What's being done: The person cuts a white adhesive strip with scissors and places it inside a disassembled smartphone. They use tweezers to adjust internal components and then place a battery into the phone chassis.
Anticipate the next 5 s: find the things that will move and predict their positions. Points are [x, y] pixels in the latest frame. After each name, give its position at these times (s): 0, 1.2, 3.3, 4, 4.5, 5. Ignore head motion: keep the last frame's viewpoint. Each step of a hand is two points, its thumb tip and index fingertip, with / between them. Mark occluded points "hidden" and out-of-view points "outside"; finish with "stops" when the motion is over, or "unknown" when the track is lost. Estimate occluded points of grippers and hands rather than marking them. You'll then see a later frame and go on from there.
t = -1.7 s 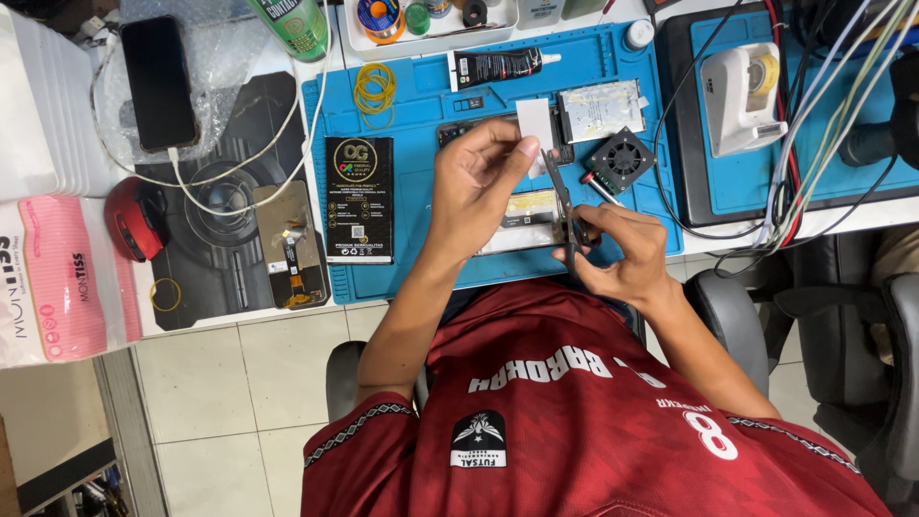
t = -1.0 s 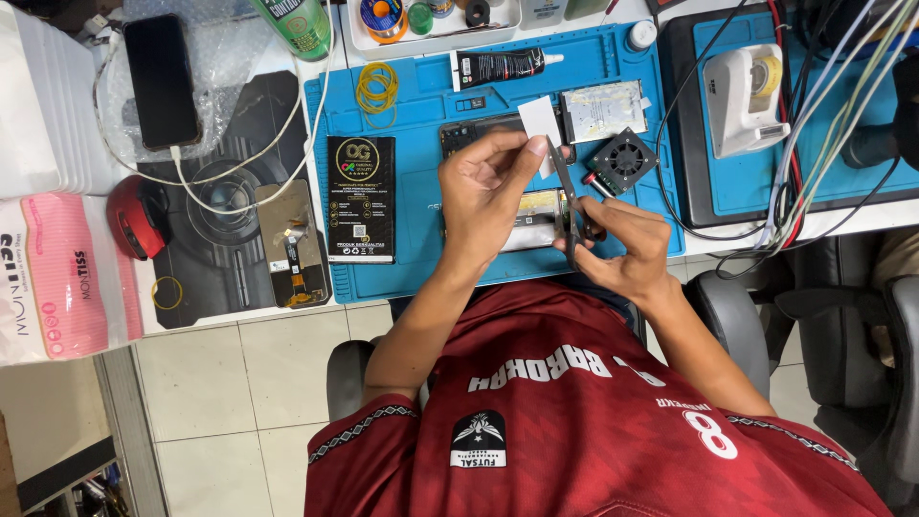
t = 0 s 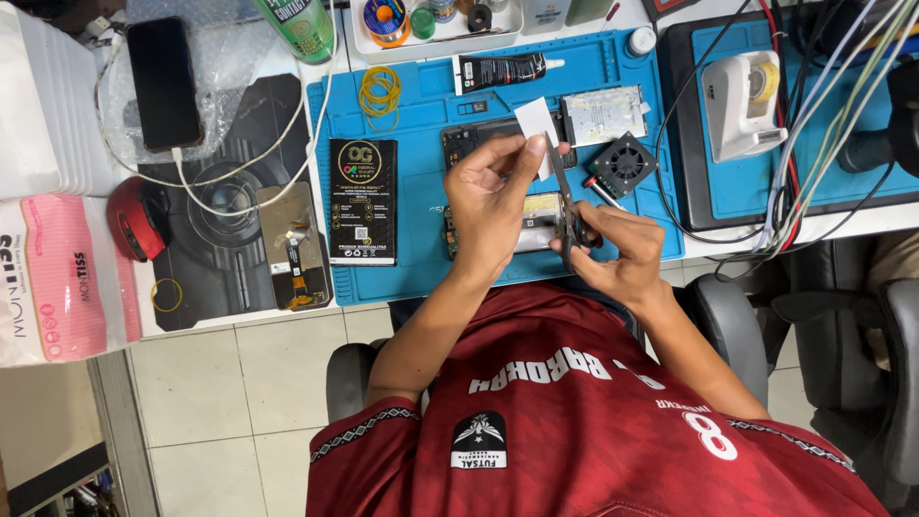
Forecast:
white adhesive strip: [537, 132] [520, 127] [479, 152] [517, 167] [521, 201] [520, 205]
left hand: [540, 144]/[547, 141] [520, 135]/[528, 134] [472, 158]/[474, 139] [495, 164]/[499, 150] [498, 197]/[496, 194] [500, 196]/[495, 196]
right hand: [559, 239]/[573, 204] [584, 242]/[591, 203] outside [544, 160]/[541, 151] [554, 192]/[551, 187] [551, 197]/[551, 193]

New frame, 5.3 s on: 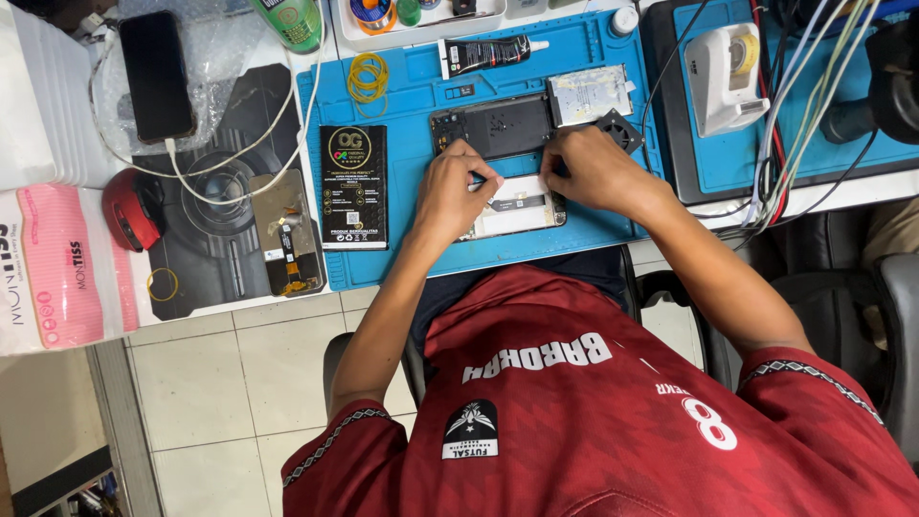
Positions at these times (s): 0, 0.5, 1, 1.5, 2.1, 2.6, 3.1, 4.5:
left hand: [500, 180]/[495, 179] [502, 181]/[492, 182] [503, 181]/[491, 183] [503, 181]/[490, 186] [489, 183]/[489, 176] [492, 202]/[493, 190] [497, 204]/[495, 200] [497, 209]/[490, 196]
right hand: [550, 179]/[549, 173] [553, 185]/[553, 179] [551, 185]/[553, 177] [548, 187]/[555, 177] [565, 178]/[552, 161] [565, 203]/[549, 182] [569, 204]/[554, 175] [518, 202]/[505, 195]

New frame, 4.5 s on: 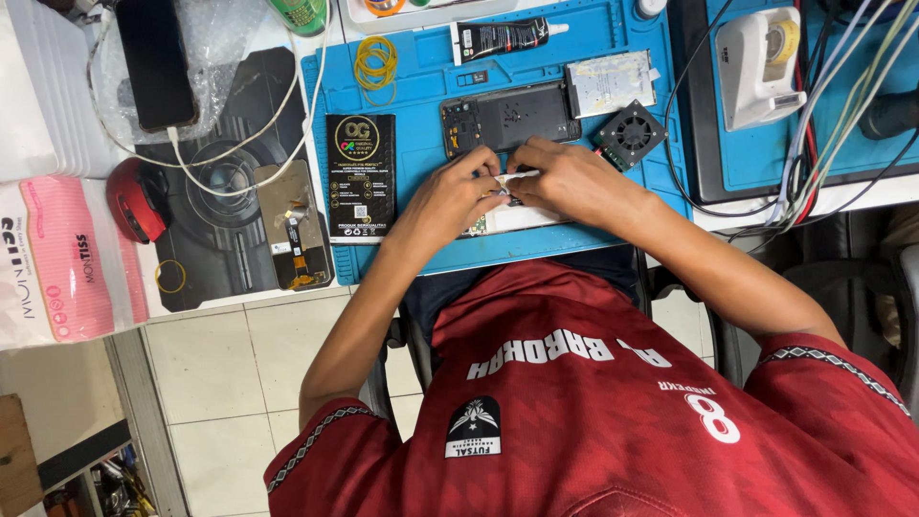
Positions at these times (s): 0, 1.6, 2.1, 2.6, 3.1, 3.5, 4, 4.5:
right hand: [526, 196]/[512, 188] [575, 2]/outside outside outside [566, 219]/[568, 208] [565, 217]/[573, 212] [561, 221]/[570, 218] [551, 232]/[565, 226]

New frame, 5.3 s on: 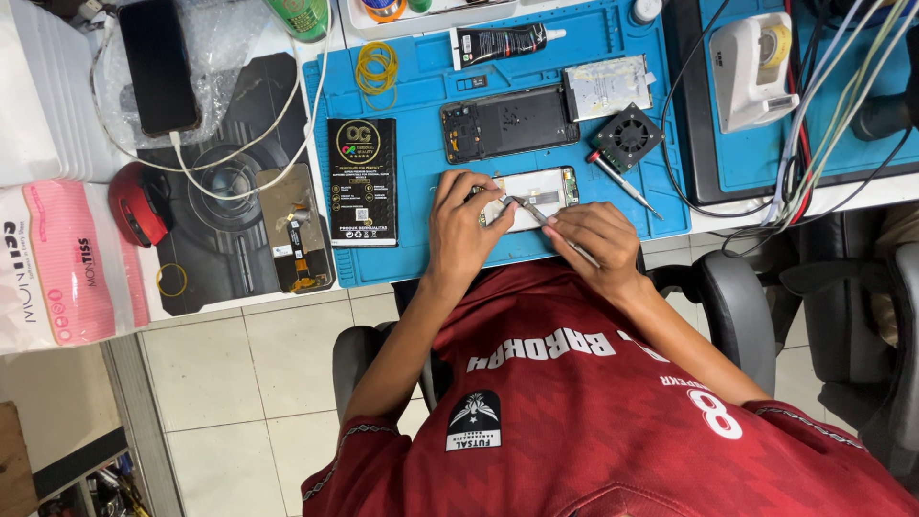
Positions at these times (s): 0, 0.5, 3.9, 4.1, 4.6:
black-handled scissors: hidden hidden hidden [528, 56] [575, 229]
right hand: [547, 230]/[552, 226] [551, 228]/[553, 223] outside [583, 73]/[574, 74] [591, 265]/[581, 228]

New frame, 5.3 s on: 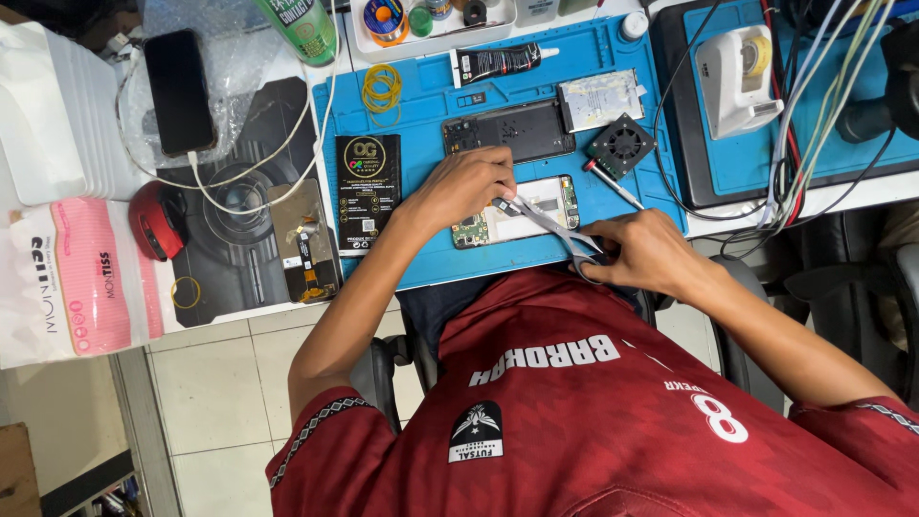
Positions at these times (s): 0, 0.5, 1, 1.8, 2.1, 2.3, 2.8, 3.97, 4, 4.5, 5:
black-handled scissors: [563, 234] [561, 232] [559, 231] [561, 229] [600, 198] [620, 186] [622, 152] hidden hidden hidden hidden
left hand: [511, 192]/[509, 193] [511, 197]/[505, 190] [510, 194]/[505, 189] [506, 190]/[503, 187] [503, 193]/[506, 187] [506, 216]/[503, 208] [523, 149]/[520, 125] [499, 157]/[495, 134] [501, 163]/[497, 139] [502, 191]/[499, 162] [521, 224]/[515, 193]
right hand: [588, 269]/[588, 232] [584, 266]/[589, 231] [581, 263]/[585, 227] [580, 258]/[588, 227] [610, 236]/[624, 207] [628, 221]/[642, 192] [644, 184]/[650, 146] unknown

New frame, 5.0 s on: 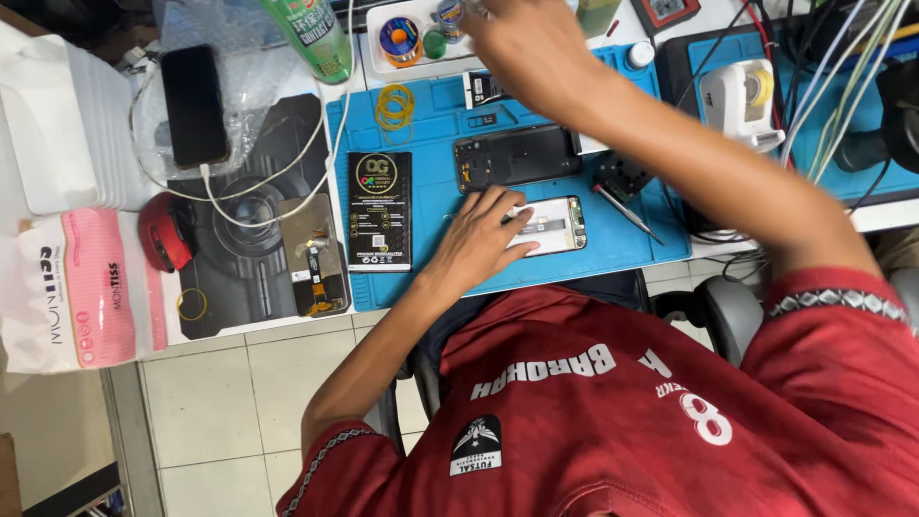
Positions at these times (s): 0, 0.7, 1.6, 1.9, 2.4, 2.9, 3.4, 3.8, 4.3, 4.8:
metal tweezers: hidden hidden hidden hidden hidden [579, 218] [561, 231] stops
left hand: [532, 246]/[526, 216] [523, 228]/[508, 208] [529, 237]/[509, 209] [526, 242]/[514, 213] [509, 222]/[510, 201] [516, 240]/[518, 227] stops
right hand: [503, 78]/[491, 47] [552, 241]/[558, 208] unknown

